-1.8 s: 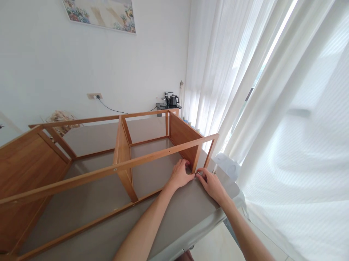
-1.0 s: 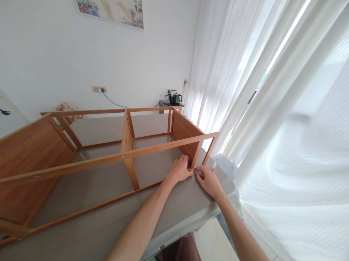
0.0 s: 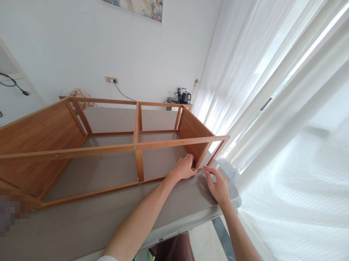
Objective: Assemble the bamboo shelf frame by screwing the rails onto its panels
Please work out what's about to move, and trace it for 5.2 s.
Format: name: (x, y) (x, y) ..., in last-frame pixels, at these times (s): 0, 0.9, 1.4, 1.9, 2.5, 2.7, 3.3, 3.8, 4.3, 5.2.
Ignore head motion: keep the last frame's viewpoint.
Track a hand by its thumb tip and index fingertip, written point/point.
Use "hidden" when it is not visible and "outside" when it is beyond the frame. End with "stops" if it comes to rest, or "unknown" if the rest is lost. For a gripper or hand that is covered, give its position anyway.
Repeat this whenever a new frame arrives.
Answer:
right hand: (208, 172)/(204, 169) (204, 173)/(200, 173) (203, 174)/(199, 174) (203, 174)/(199, 173) (203, 174)/(200, 175) (203, 174)/(199, 175) (203, 175)/(199, 173) (204, 174)/(200, 173) (205, 171)/(202, 171) (205, 172)/(205, 172)

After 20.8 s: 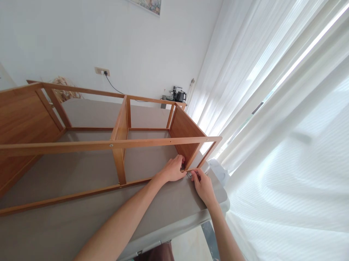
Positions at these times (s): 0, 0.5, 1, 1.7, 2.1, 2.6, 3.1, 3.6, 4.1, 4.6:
right hand: (193, 172)/(191, 174) (192, 175)/(191, 171) (191, 177)/(189, 178) (192, 179)/(191, 181) (191, 178)/(191, 181) (194, 177)/(191, 174) (194, 176)/(192, 171) stops

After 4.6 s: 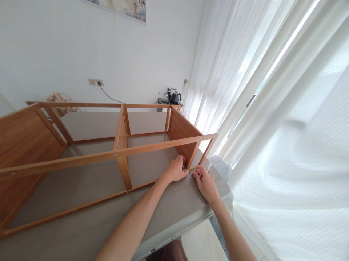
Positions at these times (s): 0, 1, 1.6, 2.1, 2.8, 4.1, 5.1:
right hand: (196, 173)/(194, 170) (195, 173)/(198, 174) (195, 175)/(192, 176) (196, 175)/(192, 176) (198, 175)/(195, 174) (195, 174)/(193, 177) (193, 174)/(193, 173)

